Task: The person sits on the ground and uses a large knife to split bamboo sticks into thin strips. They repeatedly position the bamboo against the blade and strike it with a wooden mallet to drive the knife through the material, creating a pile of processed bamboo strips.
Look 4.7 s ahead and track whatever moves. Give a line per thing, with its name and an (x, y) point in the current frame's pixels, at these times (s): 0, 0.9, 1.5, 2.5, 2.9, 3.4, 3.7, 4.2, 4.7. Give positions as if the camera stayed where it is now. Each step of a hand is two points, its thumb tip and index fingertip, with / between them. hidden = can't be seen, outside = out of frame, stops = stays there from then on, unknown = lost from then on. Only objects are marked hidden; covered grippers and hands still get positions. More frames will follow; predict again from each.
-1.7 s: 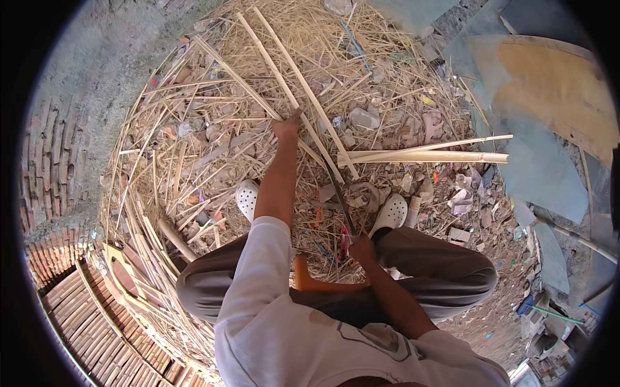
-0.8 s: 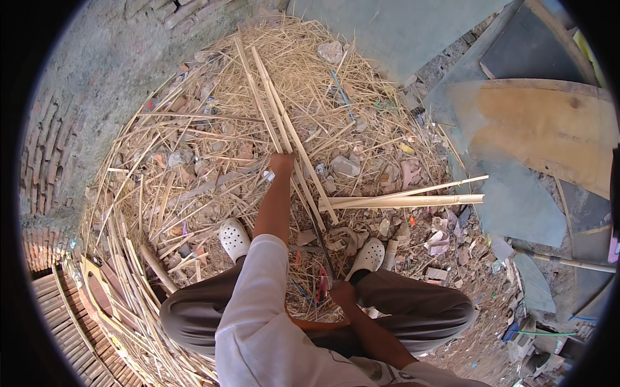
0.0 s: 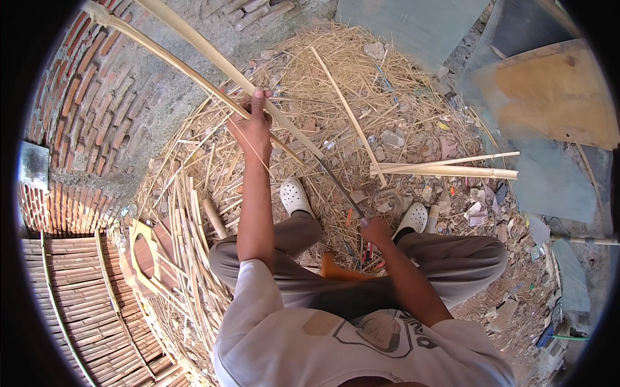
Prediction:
machete with a pinkish handle: (345, 193) (382, 188) (396, 180) (430, 191) (435, 196) (423, 193) (407, 188) (414, 180) (431, 191)
pair of thin bamboo strips: (237, 95) (154, 308) hidden hidden hidden hidden hidden hidden hidden
thin bamboo strip: (350, 112) (350, 112) (350, 112) (410, 113) (445, 167) (288, 91) (159, 182) hidden hidden
thin bamboo strip: (450, 162) (450, 162) (450, 162) (450, 162) (458, 174) (327, 99) (187, 179) hidden hidden
left hand: (261, 90)/(264, 92) (160, 301)/(165, 307) (333, 162)/(319, 159) (384, 180)/(379, 170) (391, 196)/(387, 191) (227, 171)/(221, 172) (169, 274)/(164, 279) (326, 205)/(323, 208) (379, 165)/(379, 167)
right hand: (364, 228)/(370, 227) (387, 223)/(387, 226) (382, 224)/(384, 225) (392, 220)/(394, 224) (396, 221)/(399, 226) (395, 211)/(397, 214) (386, 210)/(394, 211) (387, 208)/(399, 206) (400, 219)/(410, 220)

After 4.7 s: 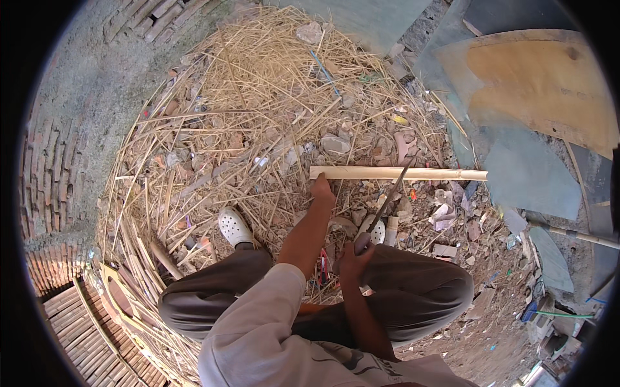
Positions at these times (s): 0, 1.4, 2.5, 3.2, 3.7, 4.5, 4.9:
machete with a pinkish handle: (384, 205) outside outside (338, 348) outside hidden (308, 350)
wide bamboo slat: (399, 173) (261, 178) (275, 232) (280, 254) (280, 248) (276, 240) (276, 219)
right hand: (349, 243)/(362, 240) outside outside outside outside outside outside

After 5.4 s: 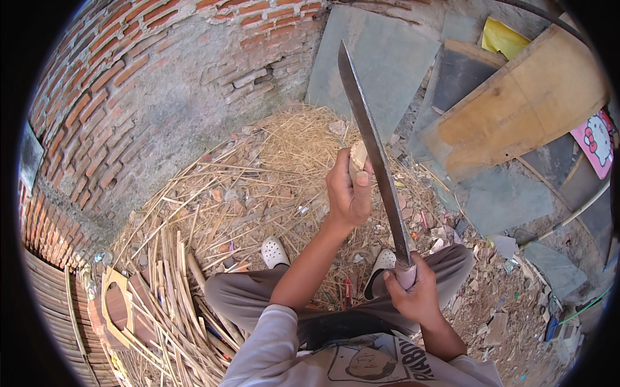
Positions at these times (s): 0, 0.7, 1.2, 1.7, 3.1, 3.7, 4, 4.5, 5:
machete with a pinkish handle: (382, 169) (385, 169) (424, 154) (419, 148) (326, 192) (351, 194) (373, 186) (374, 170) (375, 172)
wide bamboo slat: (356, 164) (366, 166) (366, 163) (364, 162) (330, 176) (341, 177) (348, 177) (352, 168) (352, 169)
left hand: (365, 175)/(364, 163) (376, 180)/(371, 159) (373, 174)/(373, 156) (375, 175)/(369, 156) (307, 140)/(342, 139) (324, 140)/(357, 144) (354, 154)/(366, 150) (363, 164)/(367, 150) (366, 164)/(368, 146)
right hand: (388, 274)/(398, 269) (395, 270)/(404, 258) (398, 270)/(407, 265) (400, 268)/(410, 261) (312, 277)/(321, 265) (337, 271)/(343, 259) (367, 264)/(370, 259) (372, 264)/(377, 258) (368, 262)/(371, 258)

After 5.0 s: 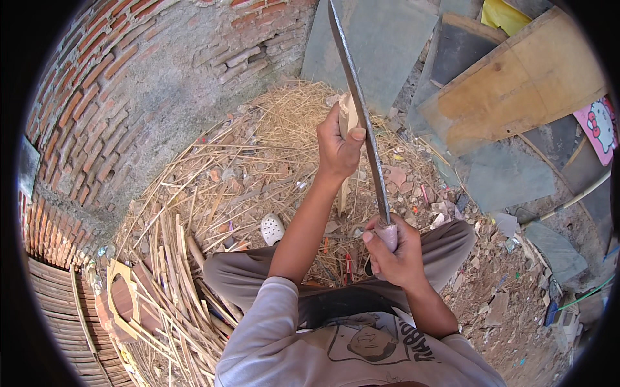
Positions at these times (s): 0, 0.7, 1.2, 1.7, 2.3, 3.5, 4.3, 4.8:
machete with a pinkish handle: (369, 140) (364, 159) (351, 168) (334, 156) (332, 144) (298, 154) (313, 168) (318, 177)
long wooden club: hidden hidden hidden hidden hidden (468, 121) (504, 107) (436, 156)
left hand: (358, 131)/(362, 114) (383, 288)/(343, 198) (361, 247)/(337, 204) (337, 239)/(317, 206) (337, 232)/(320, 198) (277, 219)/(285, 196) (288, 228)/(292, 213) (295, 228)/(297, 218)
right hand: (365, 235)/(368, 231) (359, 220)/(352, 220) (365, 214)/(361, 199) (439, 273)/(445, 267) (410, 282)/(420, 277) (468, 134)/(460, 105) (494, 116)/(489, 95) (436, 177)/(430, 160)

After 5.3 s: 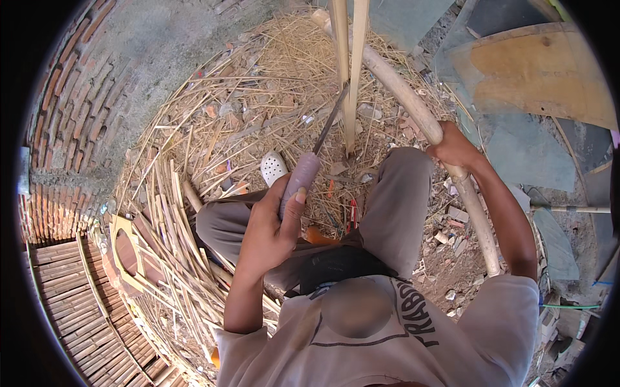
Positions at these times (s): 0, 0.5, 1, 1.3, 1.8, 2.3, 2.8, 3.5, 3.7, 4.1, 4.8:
machete with a pinkish handle: (324, 135) (324, 135) (324, 146) (322, 138) (334, 149) (341, 146) (334, 150) (334, 164) (334, 168) (335, 166) (335, 162)
long wooden club: (434, 134) (444, 88) (516, 80) (419, 145) (440, 84) (509, 87) (404, 141) (391, 153) (446, 92) (388, 165) (385, 165)
left hand: (302, 195)/(302, 182) (316, 187)/(310, 172) (318, 184)/(312, 174) (320, 177)/(315, 170) (330, 180)/(324, 175) (335, 176)/(328, 172) (329, 177)/(323, 174) (328, 188)/(322, 185) (329, 192)/(323, 189) (328, 187)/(323, 183) (326, 178)/(321, 177)
right hand: (431, 149)/(429, 133) (434, 101)/(435, 86) (493, 80)/(495, 77) (416, 157)/(417, 144) (426, 93)/(431, 87) (493, 79)/(495, 76) (394, 144)/(397, 136) (389, 153)/(390, 143) (432, 91)/(435, 84) (380, 156)/(389, 149) (376, 158)/(382, 151)

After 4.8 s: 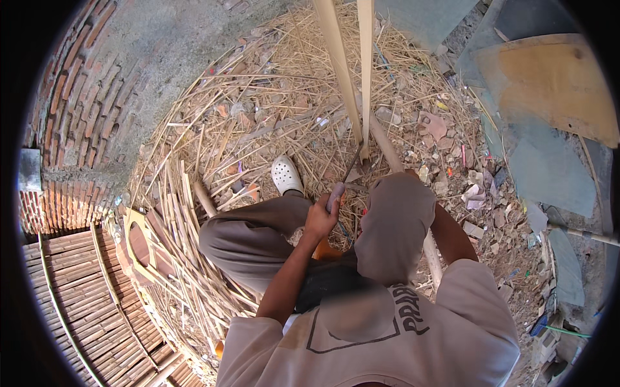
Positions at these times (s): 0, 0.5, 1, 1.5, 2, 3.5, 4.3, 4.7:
machete with a pinkish handle: (348, 173) (345, 177) (347, 176) (346, 189) (353, 186) (353, 191) (403, 142) (391, 133)
wide bamboo slat: (353, 73) (353, 73) (353, 73) (353, 73) (353, 73) (353, 73) (353, 73) (254, 173)
long wooden club: (402, 176) (442, 111) (439, 127) (389, 171) (455, 228) hidden hidden hidden
narrow bamboo strip: hidden hidden hidden (287, 231) (287, 231) (90, 239) hidden hidden
left hand: (337, 190)/(332, 187) (338, 202)/(333, 201) (341, 199)/(335, 199) (343, 203)/(336, 201) (348, 199)/(342, 209) (350, 196)/(346, 210) (313, 170)/(286, 160) (216, 167)/(225, 168)
right hand: (393, 168)/(400, 160) (428, 121)/(433, 111) (429, 138)/(435, 126) (408, 187)/(413, 182) (440, 241)/(448, 240) unknown

